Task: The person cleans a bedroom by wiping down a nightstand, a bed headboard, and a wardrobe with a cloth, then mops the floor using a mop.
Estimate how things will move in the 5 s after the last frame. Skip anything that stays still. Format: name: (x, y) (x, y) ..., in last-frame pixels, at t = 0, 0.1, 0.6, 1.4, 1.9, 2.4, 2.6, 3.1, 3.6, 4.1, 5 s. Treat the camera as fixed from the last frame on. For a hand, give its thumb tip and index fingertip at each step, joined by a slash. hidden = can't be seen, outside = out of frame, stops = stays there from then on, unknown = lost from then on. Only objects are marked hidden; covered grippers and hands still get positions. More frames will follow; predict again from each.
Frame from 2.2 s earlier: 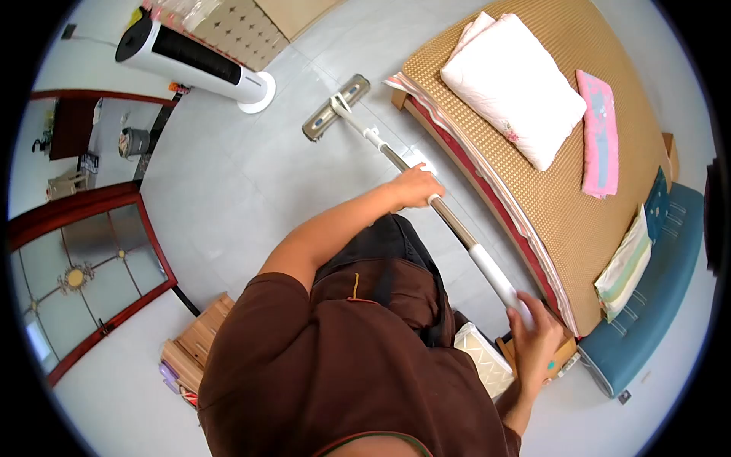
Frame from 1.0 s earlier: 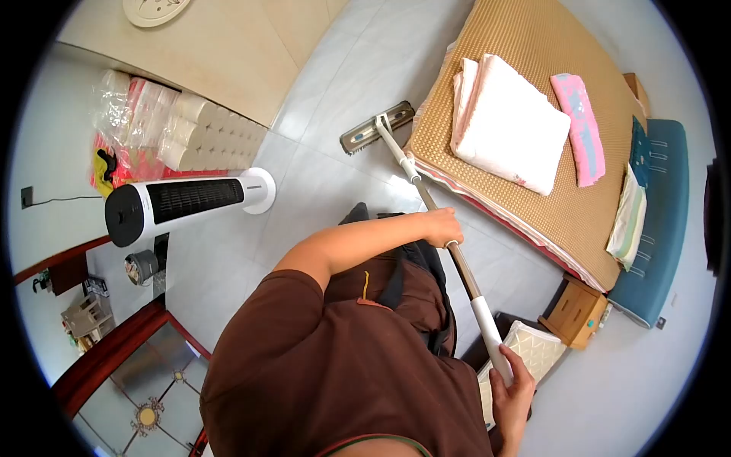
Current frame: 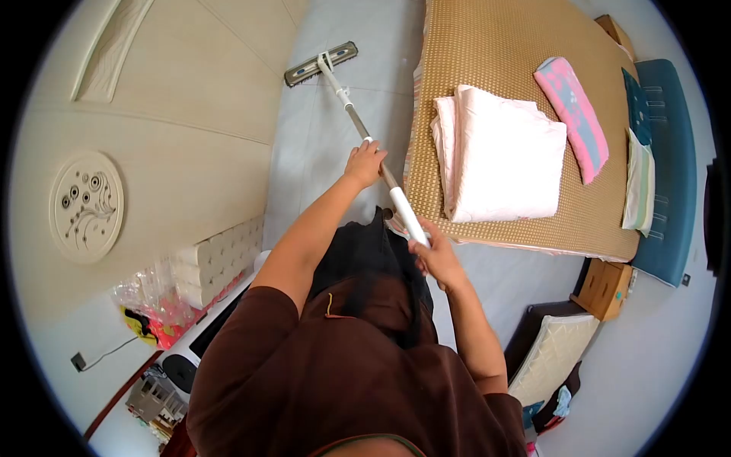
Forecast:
flat mop with white and steel handle: (359, 125) (360, 124) (389, 158) outside outside outside outside outside outside outside outside
left hand: (379, 171)/(385, 155) (380, 173)/(386, 163) (398, 259)/(402, 252) (423, 39)/(433, 33) outside outside outside outside outside outside outside
right hand: (411, 244)/(418, 223) (412, 250)/(418, 227) (405, 384)/(421, 356) (446, 43)/(455, 32) outside outside outside outside unknown

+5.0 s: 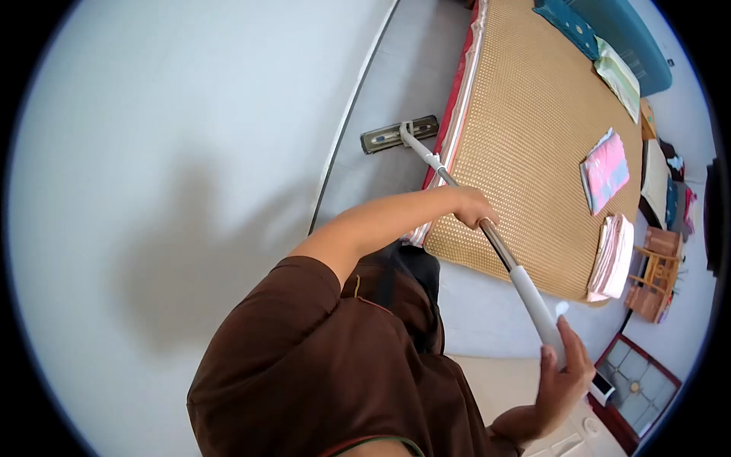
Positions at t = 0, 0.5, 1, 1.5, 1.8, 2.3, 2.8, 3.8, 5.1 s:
flat mop with white and steel handle: (449, 179) (453, 76) outside outside outside outside outside outside outside
left hand: (473, 229)/(489, 226) (462, 135)/(476, 130) (477, 49)/(489, 43) (489, 3)/(493, 1) (495, 1)/outside outside outside outside (414, 15)/(409, 15)
right hand: (543, 345)/(562, 319) (494, 159)/(513, 135) (508, 12)/(508, 4) outside outside outside outside outside outside

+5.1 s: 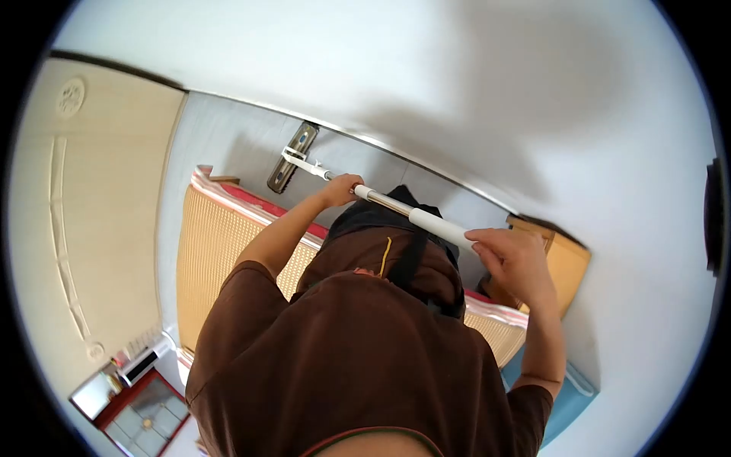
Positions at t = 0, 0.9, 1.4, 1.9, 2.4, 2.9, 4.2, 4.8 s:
flat mop with white and steel handle: (363, 192) (412, 192) (390, 186) (435, 197) (436, 191) (357, 188) (179, 124) (131, 116)
left hand: (360, 198)/(362, 188) (462, 198)/(465, 192) (382, 192)/(383, 186) (487, 218)/(486, 209) (480, 210)/(480, 201) (392, 201)/(393, 188) (227, 118)/(225, 105) (169, 104)/(168, 100)
right hand: (477, 248)/(474, 237) (637, 210)/(630, 184) (511, 206)/(507, 192) (635, 236)/(632, 226) (625, 232)/(623, 224) (521, 258)/(507, 243) (189, 100)/(189, 100) (128, 93)/(127, 95)

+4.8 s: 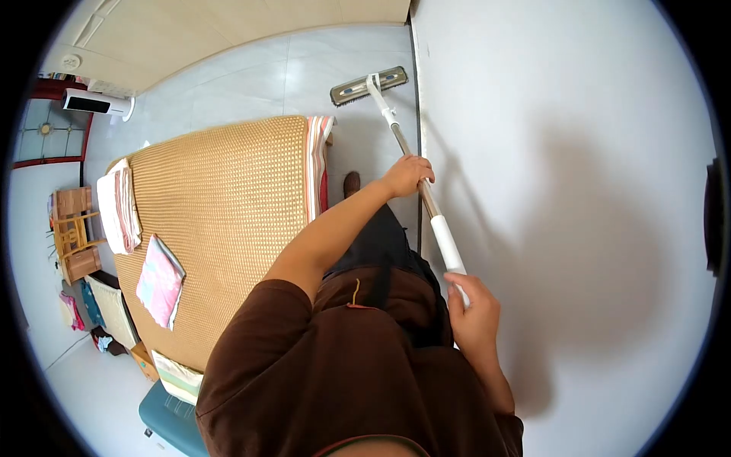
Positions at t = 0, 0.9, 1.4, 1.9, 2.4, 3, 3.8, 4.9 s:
flat mop with white and steel handle: (401, 139) outside outside (249, 22) (255, 6) (217, 7) (146, 48) (228, 2)
left hand: (422, 185)/(430, 182) (421, 31)/(421, 28) (333, 26)/(322, 27) (300, 44)/(294, 43) (313, 13)/(309, 12) (263, 12)/(264, 8) (188, 60)/(174, 59) (277, 4)/(274, 3)
right hand: (454, 288)/(451, 276) outside outside outside outside outside (170, 37)/(170, 38) outside

